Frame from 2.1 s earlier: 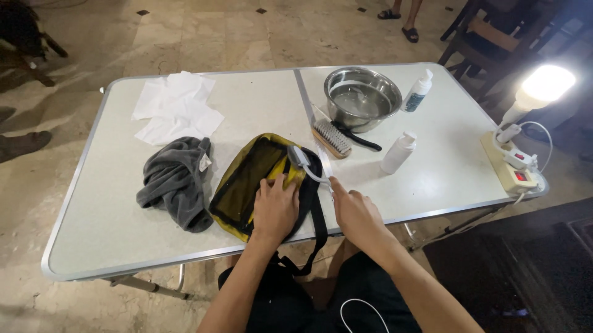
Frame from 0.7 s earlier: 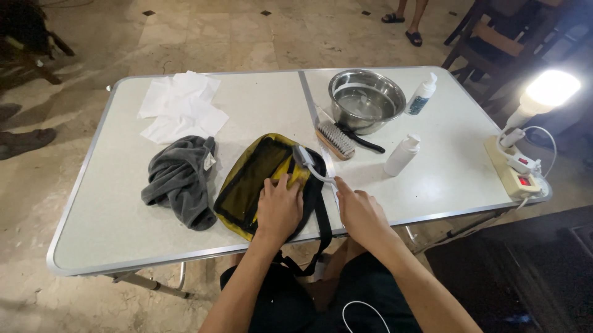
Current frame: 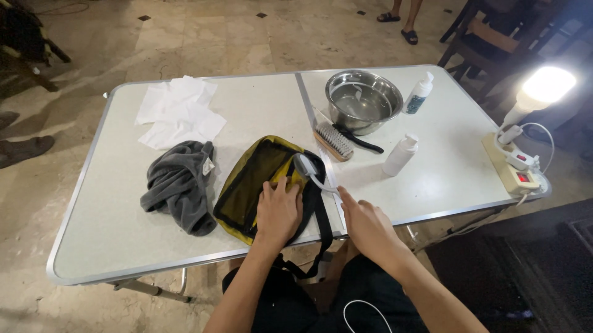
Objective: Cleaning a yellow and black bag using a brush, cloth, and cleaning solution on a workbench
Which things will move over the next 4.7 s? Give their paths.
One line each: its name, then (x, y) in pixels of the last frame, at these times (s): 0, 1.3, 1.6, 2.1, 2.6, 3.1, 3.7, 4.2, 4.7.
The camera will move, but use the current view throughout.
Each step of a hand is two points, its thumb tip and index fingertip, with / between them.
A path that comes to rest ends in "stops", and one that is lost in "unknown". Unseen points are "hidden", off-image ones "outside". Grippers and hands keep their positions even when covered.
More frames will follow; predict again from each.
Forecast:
right hand: (342, 208)/(339, 191) (336, 198)/(333, 181) (347, 215)/(343, 196) (348, 219)/(343, 199) (349, 220)/(343, 197) (351, 213)/(345, 195) (350, 213)/(345, 197) (348, 212)/(345, 196) (343, 205)/(342, 189)

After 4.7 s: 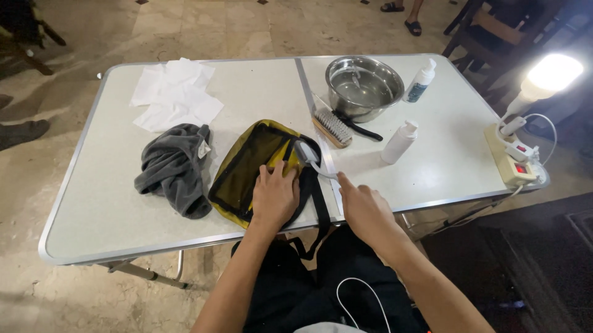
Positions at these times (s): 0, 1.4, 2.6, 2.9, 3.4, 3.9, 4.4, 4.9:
grey long-handled brush: (328, 176) (322, 174) (318, 170) (322, 177) (322, 176) (318, 174) stops
right hand: (342, 193)/(341, 177) (335, 191)/(334, 174) (333, 185)/(330, 170) (338, 192)/(335, 177) (336, 191)/(333, 176) (330, 189)/(329, 174) stops

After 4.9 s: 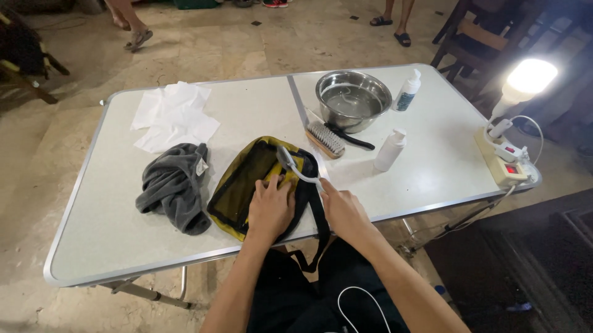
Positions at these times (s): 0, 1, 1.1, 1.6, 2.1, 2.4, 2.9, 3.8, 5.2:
grey long-handled brush: (310, 179) (318, 175) (317, 170) (323, 165) (326, 166) (340, 175) (340, 177) (340, 175) (334, 175)
right hand: (322, 195)/(320, 180) (331, 188)/(331, 177) (329, 183)/(328, 173) (337, 177)/(335, 168) (339, 177)/(338, 169) (351, 186)/(349, 179) (352, 189)/(348, 182) (349, 189)/(345, 179) (342, 191)/(339, 181)

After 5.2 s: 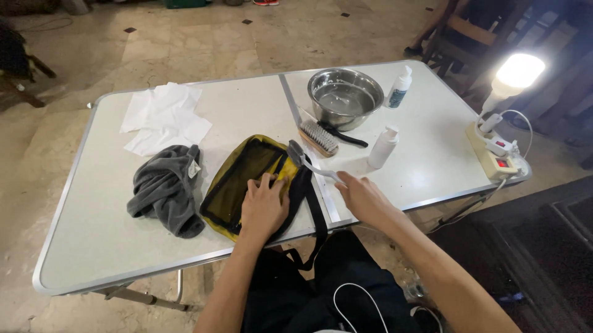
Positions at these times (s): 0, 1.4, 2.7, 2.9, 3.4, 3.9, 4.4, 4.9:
yellow and black bag: (254, 189) (265, 186) (268, 187) (268, 187) (253, 191) (243, 196) (246, 198) (253, 202)
grey long-handled brush: (325, 173) (414, 147) (333, 170) stops
dark grey cloth: (167, 190) (167, 190) (170, 193) (233, 197) (360, 195) (287, 187) (287, 191) (396, 171)
left hand: (285, 193)/(285, 182) (285, 196)/(286, 183) (154, 178)/(155, 191) (235, 176)/(231, 181) (261, 211)/(246, 199) (266, 216)/(239, 190) (261, 216)/(243, 194) (240, 198)/(240, 196)
right hand: (335, 189)/(332, 179) (409, 168)/(410, 164) (330, 188)/(328, 178) (293, 214)/(285, 181) (365, 178)/(365, 171) (264, 181)/(272, 167) (261, 206)/(273, 189) (420, 145)/(427, 127)

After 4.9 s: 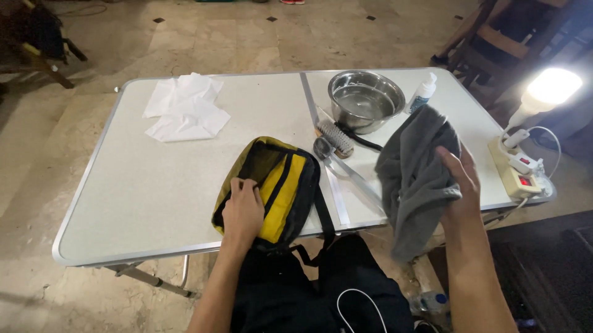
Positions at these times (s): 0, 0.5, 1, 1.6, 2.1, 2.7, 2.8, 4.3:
yellow and black bag: (269, 194) (278, 188) (277, 186) (276, 184) (261, 185) (276, 187) (274, 186) (253, 183)
dark grey cloth: (417, 178) (311, 164) (339, 207) (296, 199) (291, 198) (309, 182) (300, 192) (417, 179)
left hand: (255, 190)/(255, 188) (272, 190)/(269, 181) (252, 187)/(253, 179) (250, 178)/(249, 168) (246, 179)/(244, 172) (246, 178)/(246, 168) (247, 179)/(246, 168) (236, 182)/(238, 174)
right hand: (445, 154)/(453, 136) (297, 157)/(305, 137) (344, 196)/(342, 197) (260, 192)/(259, 176) (251, 192)/(254, 183) (321, 146)/(313, 147) (290, 163)/(286, 160) (453, 157)/(442, 178)

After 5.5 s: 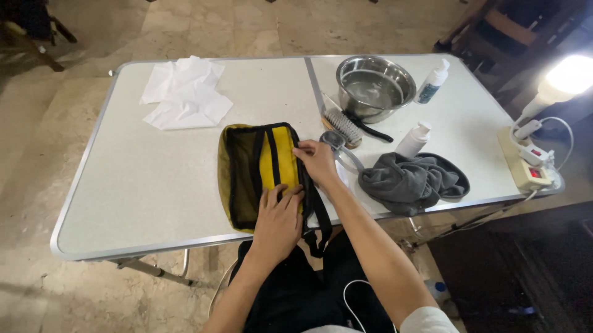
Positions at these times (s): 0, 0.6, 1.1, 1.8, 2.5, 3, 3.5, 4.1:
yellow and black bag: (262, 178) (275, 172) (278, 198) (245, 147) (275, 167) (280, 177) (300, 183) (303, 185)
grey long-handled brush: (350, 158) (350, 158) (350, 158) (336, 136) (337, 128) (329, 119) (318, 123) (324, 116)
left hand: (296, 212)/(303, 195) (287, 198)/(289, 171) (288, 136)/(283, 133) (208, 136)/(202, 134) (249, 140)/(249, 138) (264, 149)/(275, 146) (273, 154)/(295, 154) (271, 152)/(294, 157)
right hand: (293, 150)/(296, 145) (308, 150)/(302, 147) (299, 151)/(292, 149) (332, 141)/(335, 136) (328, 131)/(336, 107) (291, 173)/(291, 156) (283, 192)/(283, 171) (289, 183)/(292, 164)

